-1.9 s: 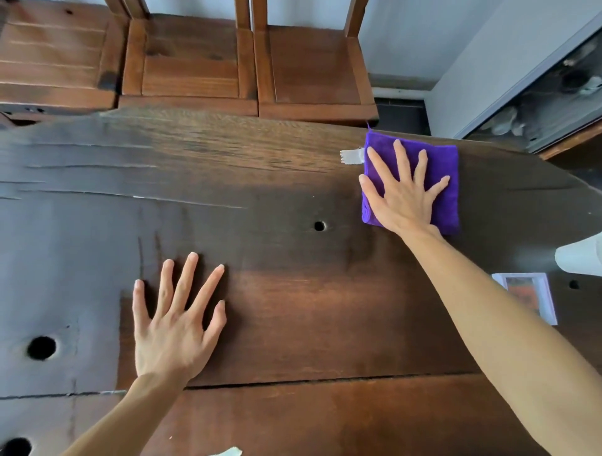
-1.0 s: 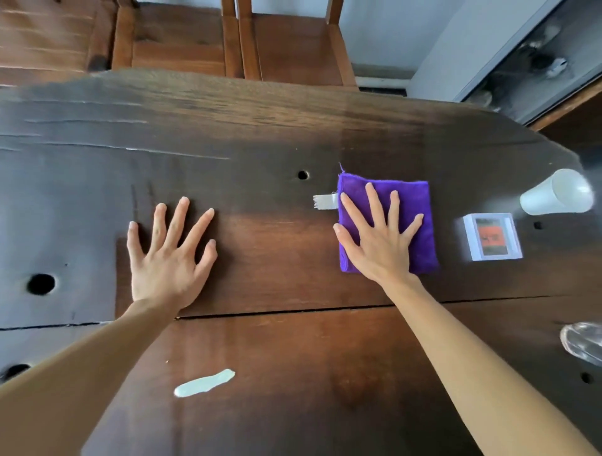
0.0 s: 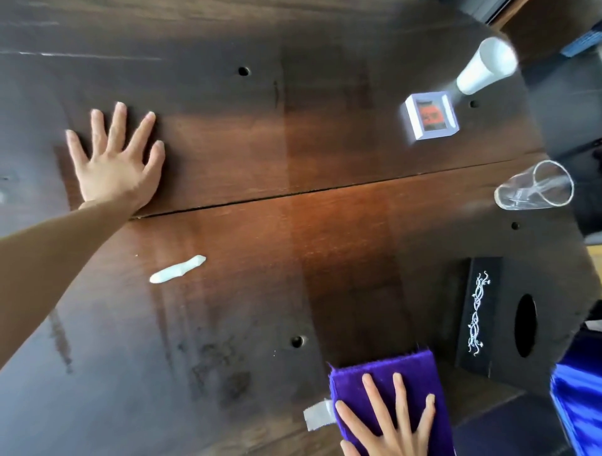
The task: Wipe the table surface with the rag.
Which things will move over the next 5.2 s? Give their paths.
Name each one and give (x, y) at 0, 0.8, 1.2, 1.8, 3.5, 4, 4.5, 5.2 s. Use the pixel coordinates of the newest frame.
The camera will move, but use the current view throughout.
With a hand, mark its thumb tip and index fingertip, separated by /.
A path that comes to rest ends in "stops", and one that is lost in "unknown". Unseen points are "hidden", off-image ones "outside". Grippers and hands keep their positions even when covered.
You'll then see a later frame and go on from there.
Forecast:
purple rag: (390, 414) (289, 182) (263, 46) outside hidden (258, 139) outside (171, 75)
right hand: (339, 439)/(338, 384) (245, 192)/(240, 162) (215, 41)/(213, 17) outside unknown

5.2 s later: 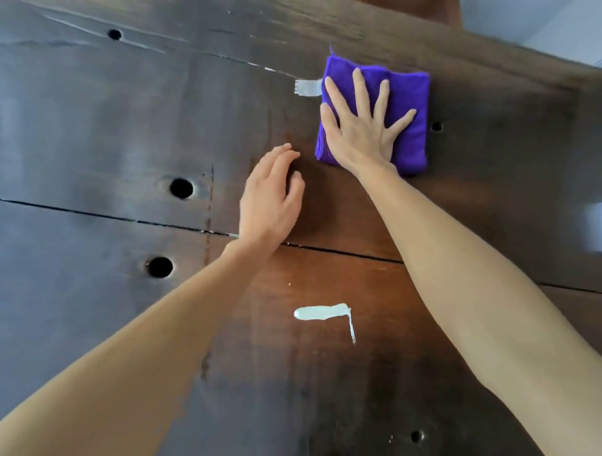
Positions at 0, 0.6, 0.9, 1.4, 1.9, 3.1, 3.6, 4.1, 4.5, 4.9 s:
purple rag: (374, 116) (338, 282) (331, 430) outside (313, 385) (330, 23) (288, 94) (295, 320) outside outside
left hand: (288, 175)/(292, 158) (189, 259)/(185, 222) (190, 263)/(185, 225) (190, 261)/(185, 224) (188, 261)/(183, 224) (187, 264)/(186, 228) (188, 265)/(190, 228) (166, 261)/(172, 228) (73, 294)/(88, 256) (34, 281)/(36, 243)
right hand: (325, 108)/(332, 80) (283, 274)/(295, 234) (271, 429)/(280, 380) outside (252, 383)/(255, 341) outside (236, 79)/(244, 52) (243, 312)/(252, 270) outside outside

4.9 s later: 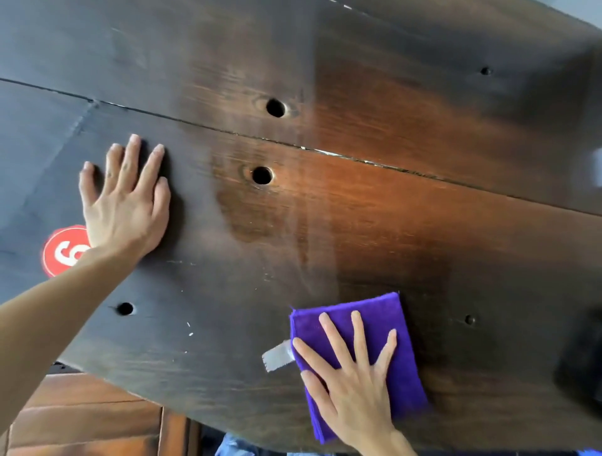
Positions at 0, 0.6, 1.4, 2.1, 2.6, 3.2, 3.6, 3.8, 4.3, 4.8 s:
purple rag: (357, 365) (318, 58) outside (321, 276) (365, 412) (236, 256) (265, 54) outside outside (196, 92)
left hand: (156, 179)/(152, 147) (156, 180)/(150, 152) (157, 185)/(153, 161) (160, 184)/(159, 155) (159, 182)/(155, 152) (29, 173)/(23, 142) (31, 172)/(26, 144) (32, 176)/(27, 151) (37, 182)/(28, 158) (36, 181)/(29, 151)
right hand: (305, 375)/(298, 336) (274, 38)/(275, 12) outside (273, 290)/(276, 254) (310, 433)/(307, 388) (177, 267)/(172, 234) (215, 41)/(215, 17) outside outside (136, 94)/(142, 68)

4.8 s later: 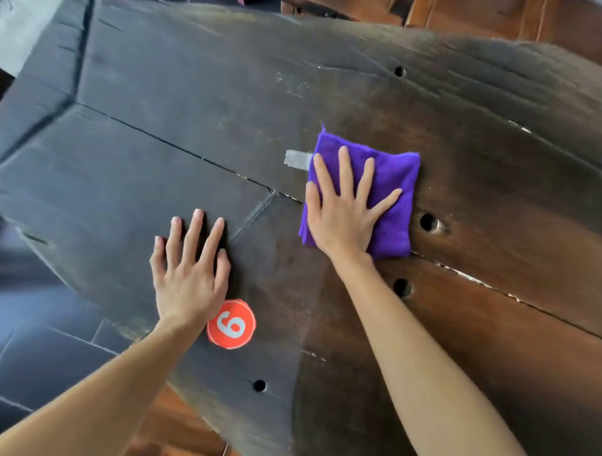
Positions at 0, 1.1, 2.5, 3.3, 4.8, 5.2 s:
purple rag: (360, 196) (289, 355) (288, 92) (267, 407) (7, 138) (141, 211)
left hand: (217, 253)/(214, 222) (142, 230)/(138, 200) (146, 233)/(141, 207) (133, 233)/(136, 206) outside outside
right hand: (309, 190)/(317, 164) (233, 353)/(237, 317) (235, 82)/(247, 59) (220, 429)/(216, 384) outside (115, 244)/(93, 220)

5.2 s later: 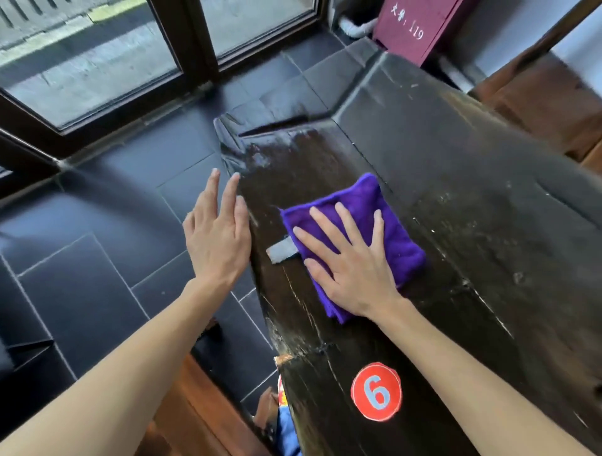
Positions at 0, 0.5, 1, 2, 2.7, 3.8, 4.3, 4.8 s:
purple rag: (352, 244) (410, 285) (334, 106) (573, 215) (412, 258) (409, 189) (480, 437) outside
left hand: (237, 200)/(232, 174) (294, 170)/(286, 143) (292, 171)/(275, 147) (293, 171)/(276, 141) (292, 169)/(275, 141) (292, 175)/(276, 149) (292, 172)/(276, 144) (376, 274)/(376, 247)
right hand: (312, 260)/(302, 228) (365, 287)/(355, 257) (292, 109)/(282, 90) (534, 195)/(543, 179) (362, 241)/(370, 215) (368, 181)/(371, 157) (416, 433)/(435, 382) outside

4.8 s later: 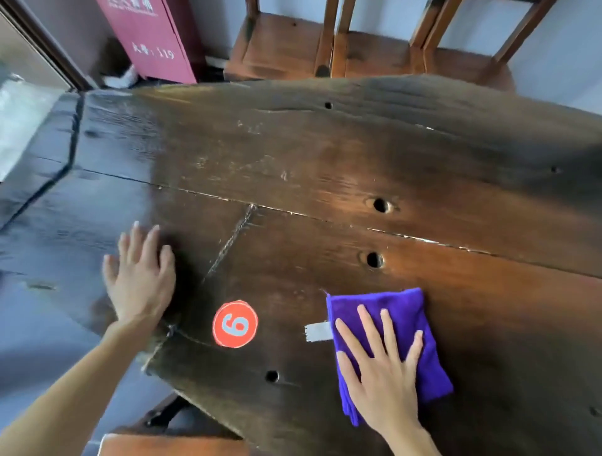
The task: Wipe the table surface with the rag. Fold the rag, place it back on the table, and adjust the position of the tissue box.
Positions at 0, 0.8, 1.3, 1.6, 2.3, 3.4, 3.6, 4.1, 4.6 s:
purple rag: (387, 353) (496, 316) (481, 166) (453, 109) (469, 178) (499, 320) (495, 321) (495, 323) (522, 332)
left hand: (169, 247)/(162, 229) (420, 267)/(420, 241) (416, 244)/(416, 218) (411, 245)/(416, 217) (418, 245)/(419, 221) (440, 288)/(432, 286) (449, 291)/(445, 303) (462, 309)/(456, 319) (495, 321)/(500, 305)
right hand: (343, 361)/(345, 325) (454, 296)/(455, 272) (445, 153)/(445, 136) (420, 101)/(422, 85) (434, 175)/(434, 156) (559, 300)/(550, 299) (538, 311)/(535, 313) (529, 317)/(531, 321) (564, 324)/(554, 309)

